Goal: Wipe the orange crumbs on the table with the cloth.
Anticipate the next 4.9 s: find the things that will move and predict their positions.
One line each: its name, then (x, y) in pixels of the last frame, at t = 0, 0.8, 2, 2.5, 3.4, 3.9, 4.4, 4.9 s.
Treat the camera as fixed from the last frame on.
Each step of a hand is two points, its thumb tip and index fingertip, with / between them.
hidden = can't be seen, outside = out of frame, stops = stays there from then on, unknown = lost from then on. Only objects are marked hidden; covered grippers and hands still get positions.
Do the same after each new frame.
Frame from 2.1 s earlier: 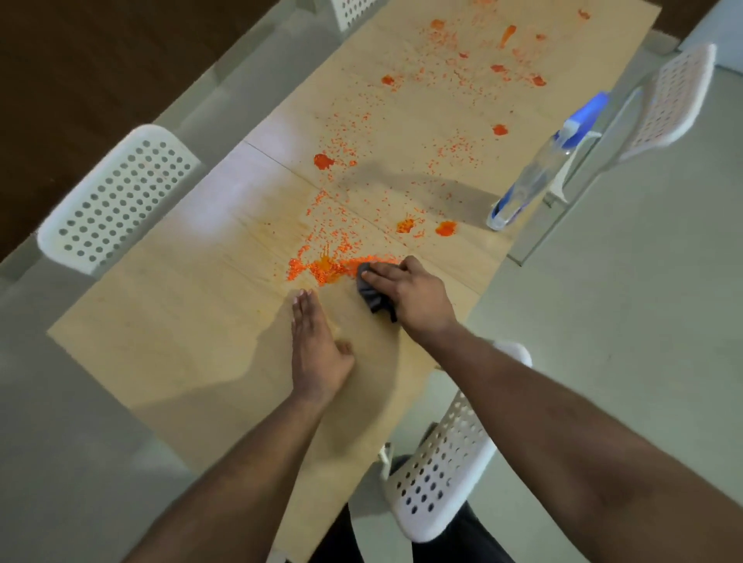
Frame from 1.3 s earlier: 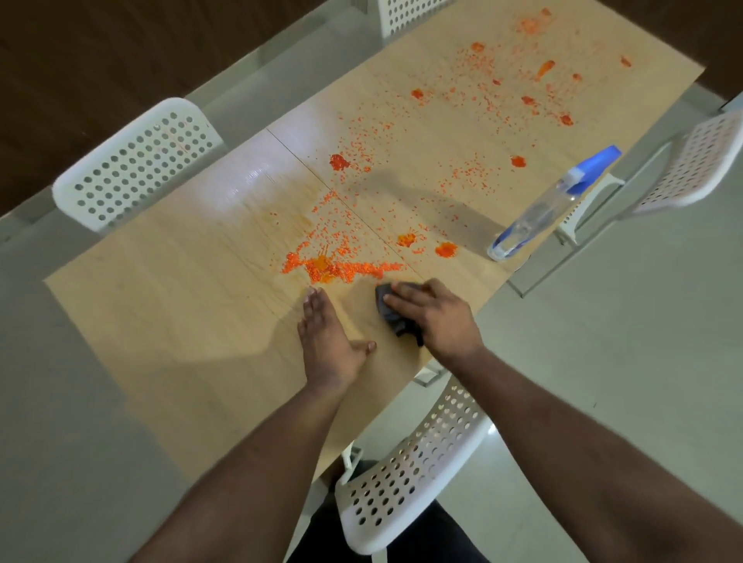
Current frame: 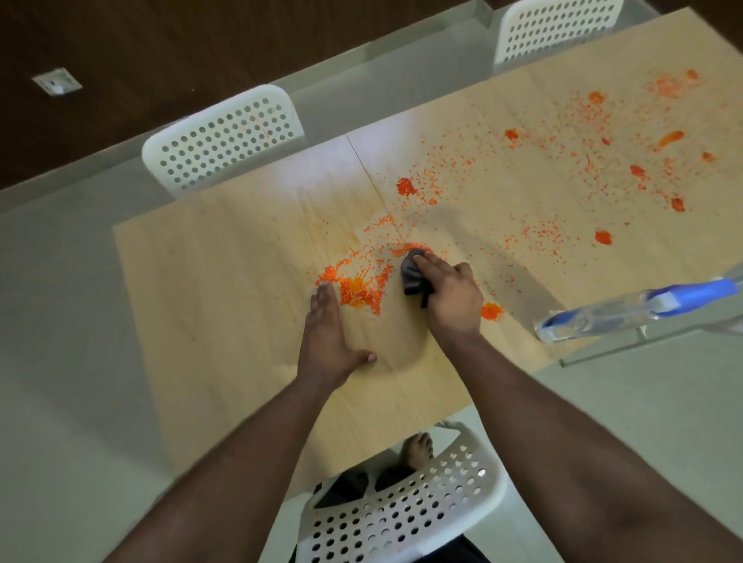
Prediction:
dark grey cloth: (416, 275) (394, 272) (325, 289) (298, 280) (300, 244) (389, 218) (385, 252) (396, 285)
pile of orange crumbs: (362, 284) (390, 251) (398, 244) (403, 242) (403, 242) (439, 267) (426, 243) (464, 241)
left hand: (380, 354)/(321, 282) (343, 339)/(287, 257) (306, 322)/(262, 242) (298, 303)/(263, 225) (297, 265)/(267, 195) (305, 273)/(282, 193) (344, 283)/(319, 207) (372, 302)/(357, 232)
right hand: (436, 287)/(420, 256) (415, 288)/(401, 251) (328, 302)/(321, 274) (302, 291)/(297, 261) (297, 256)/(296, 221) (402, 231)/(405, 197) (396, 259)/(392, 227) (409, 294)/(398, 261)

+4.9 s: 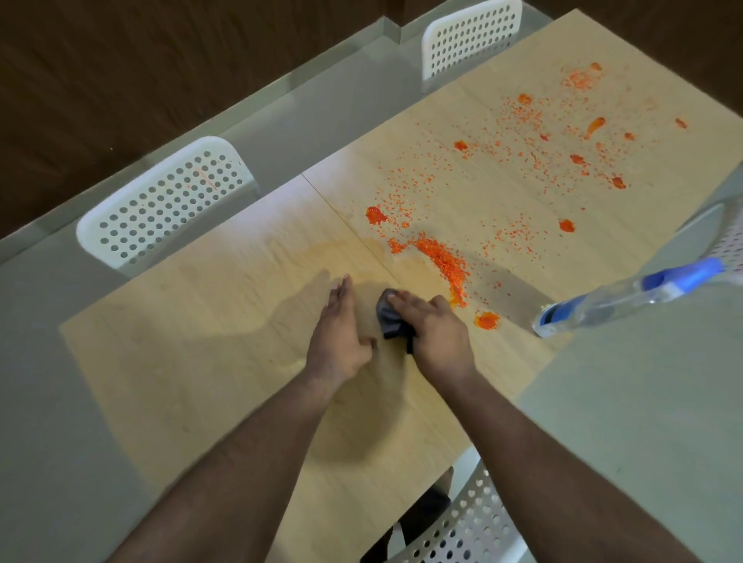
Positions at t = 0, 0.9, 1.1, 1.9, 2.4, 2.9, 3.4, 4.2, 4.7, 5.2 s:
dark grey cloth: (394, 317) (460, 351) (468, 298) (482, 319) (482, 319) (482, 319) (482, 319) (482, 319) (474, 314) (466, 302)
clear spray bottle with blue nozzle: (621, 300) (621, 300) (621, 300) (621, 300) (598, 288) (566, 360) (340, 408) (246, 459) stops
left hand: (373, 341)/(343, 273) (442, 356)/(401, 290) (443, 356)/(400, 288) (464, 373)/(425, 301) (493, 395)/(437, 314) (460, 419)/(400, 348) (332, 507)/(243, 471) (318, 537)/(282, 518) (459, 425)/(418, 390) (512, 349)/(453, 314)
right hand: (410, 324)/(392, 294) (477, 374)/(462, 342) (489, 308)/(473, 282) (541, 368)/(540, 336) (559, 328)/(593, 298) (542, 403)/(568, 364) (342, 483)/(345, 420) (317, 515)/(300, 426) (474, 372)/(470, 330) (509, 316)/(488, 287)

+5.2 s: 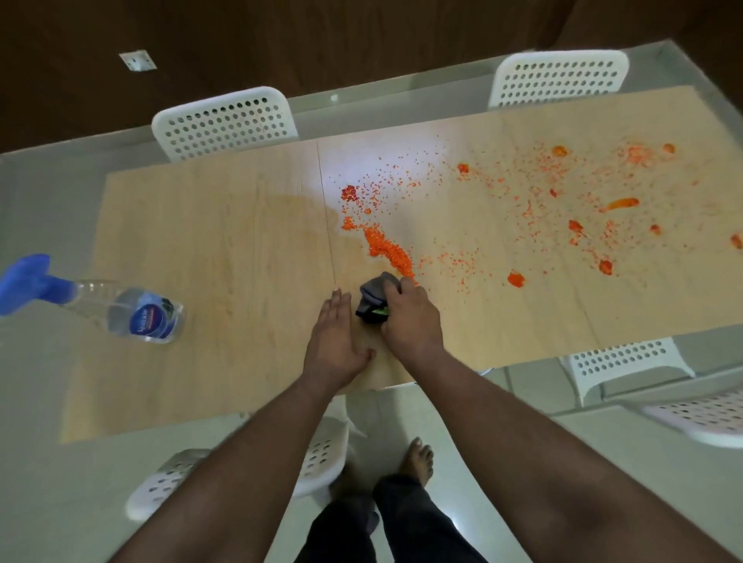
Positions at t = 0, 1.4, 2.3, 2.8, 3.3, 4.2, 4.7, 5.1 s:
dark grey cloth: (377, 297) (428, 245) (479, 253) (509, 264) (513, 298) (487, 311) (481, 213) (429, 330)
pile of orange crumbs: (387, 248) (389, 237) (395, 236) stops
left hand: (374, 346)/(341, 290) (402, 318)/(367, 252) (464, 310)/(433, 257) (501, 303)/(458, 251) (503, 305)/(456, 248) (500, 309)/(453, 250) (451, 326)/(398, 263) (416, 328)/(364, 267)
right hand: (389, 318)/(387, 287) (439, 248)/(434, 227) (500, 263)/(494, 235) (531, 275)/(525, 252) (536, 311)/(527, 282) (513, 326)/(501, 297) (502, 219)/(492, 200) (447, 338)/(429, 321)

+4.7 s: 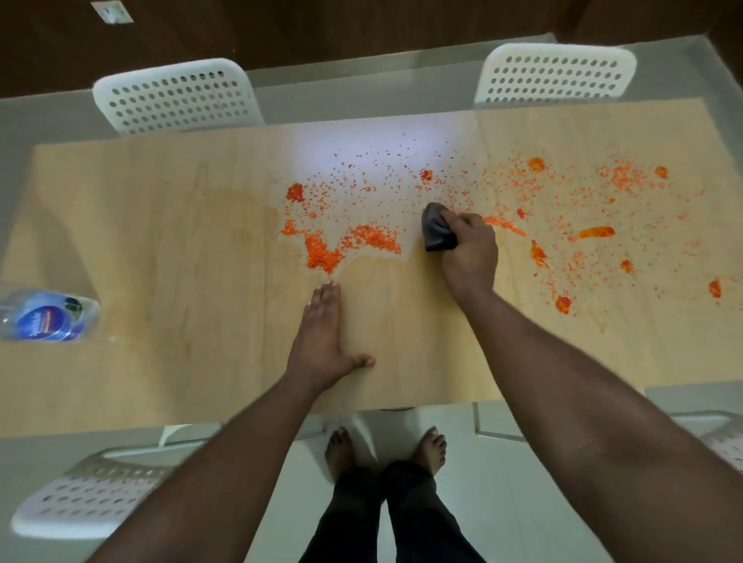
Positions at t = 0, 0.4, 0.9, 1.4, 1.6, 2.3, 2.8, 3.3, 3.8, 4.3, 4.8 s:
dark grey cloth: (438, 228) (355, 355) (364, 265) (313, 283) (339, 243) (300, 246) (271, 245) (318, 192) (273, 188) (266, 181) (334, 148)
pile of orange crumbs: (339, 247) (339, 247) (330, 248) (333, 243) (327, 221) (346, 218) (339, 199) (390, 236) (396, 229) stops
left hand: (377, 357)/(329, 281) (338, 356)/(290, 282) (315, 359)/(269, 281) (305, 326)/(258, 265) (309, 325)/(260, 259) (302, 295)/(247, 230) (278, 264)/(234, 201) (279, 246)/(227, 184) (278, 232)/(231, 167) (277, 206)/(230, 146) (284, 206)/(240, 138)
right hand: (452, 242)/(444, 218) (366, 374)/(353, 349) (382, 292)/(370, 251) (325, 300)/(318, 273) (349, 255)/(344, 229) (306, 258)/(302, 229) (283, 260)/(276, 227) (327, 208)/(331, 176) (277, 207)/(276, 169) (275, 196)/(271, 160) (338, 165)/(344, 136)

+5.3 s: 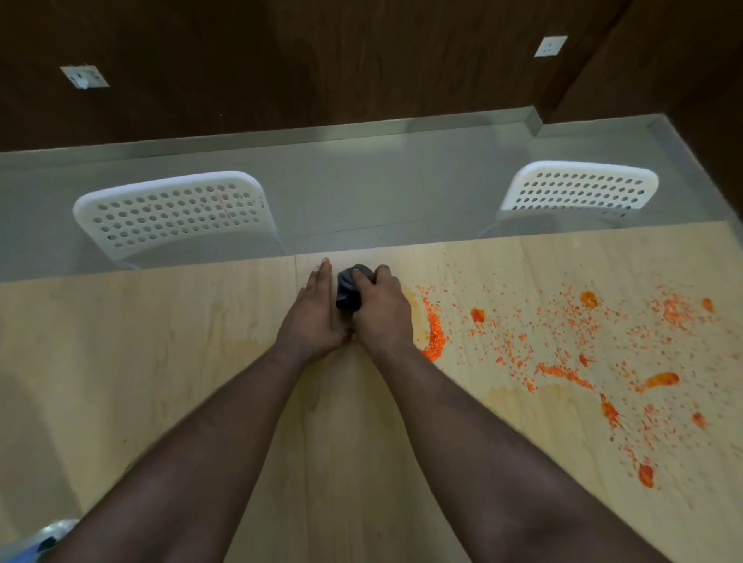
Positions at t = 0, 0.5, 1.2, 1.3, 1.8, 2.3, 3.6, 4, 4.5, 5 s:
dark grey cloth: (352, 288) (427, 280) (470, 271) (473, 271) (492, 271) (486, 266) (388, 339) (438, 331) (351, 379) (452, 376)
pile of orange crumbs: (433, 334) (414, 371) (427, 372) (427, 372) (427, 372) (427, 372) (455, 374) (511, 364) (478, 376) (484, 354)
left hand: (361, 329)/(324, 258) (378, 329)/(343, 252) (393, 324)/(380, 249) (395, 321)/(397, 251) (427, 314)/(418, 248) (442, 309)/(447, 252) (355, 363)/(330, 308) (371, 358)/(370, 360) (338, 378)/(337, 341) (388, 402)/(373, 345)
right hand: (363, 304)/(359, 267) (435, 300)/(447, 266) (482, 291)/(490, 265) (480, 296)/(492, 264) (502, 292)/(507, 263) (502, 286)/(499, 252) (396, 362)/(401, 322) (452, 358)/(459, 312) (366, 401)/(366, 353) (466, 405)/(468, 359)

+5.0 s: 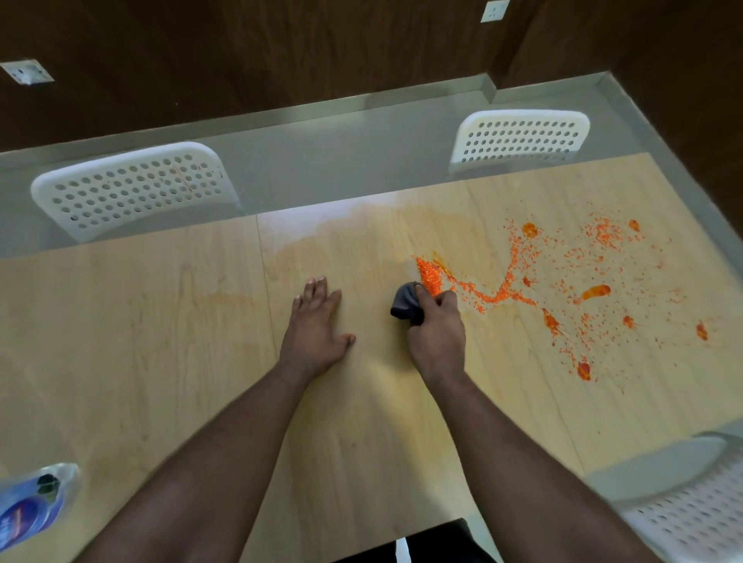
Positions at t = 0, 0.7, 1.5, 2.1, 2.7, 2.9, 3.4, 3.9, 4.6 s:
dark grey cloth: (407, 302) (466, 316) (472, 285) (424, 254) (422, 240) (461, 227) (423, 214) (493, 209) (499, 260)
pile of orange crumbs: (432, 276) (438, 285) (456, 265) (497, 282) (495, 276) (512, 283) (511, 268) (526, 267) (529, 253)
left hand: (353, 333)/(335, 285) (385, 330)/(370, 285) (403, 317)/(383, 259) (416, 301)/(384, 234) (429, 279)/(398, 208) (434, 276)/(401, 204) (437, 246)/(407, 184) (433, 260)/(405, 191) (435, 293)/(421, 228)
right hand: (421, 324)/(420, 285) (483, 341)/(474, 301) (482, 304)/(481, 273) (432, 269)/(431, 239) (427, 253)/(427, 224) (469, 240)/(472, 214) (436, 219)/(429, 194) (502, 225)/(505, 206) (511, 279)/(516, 251)

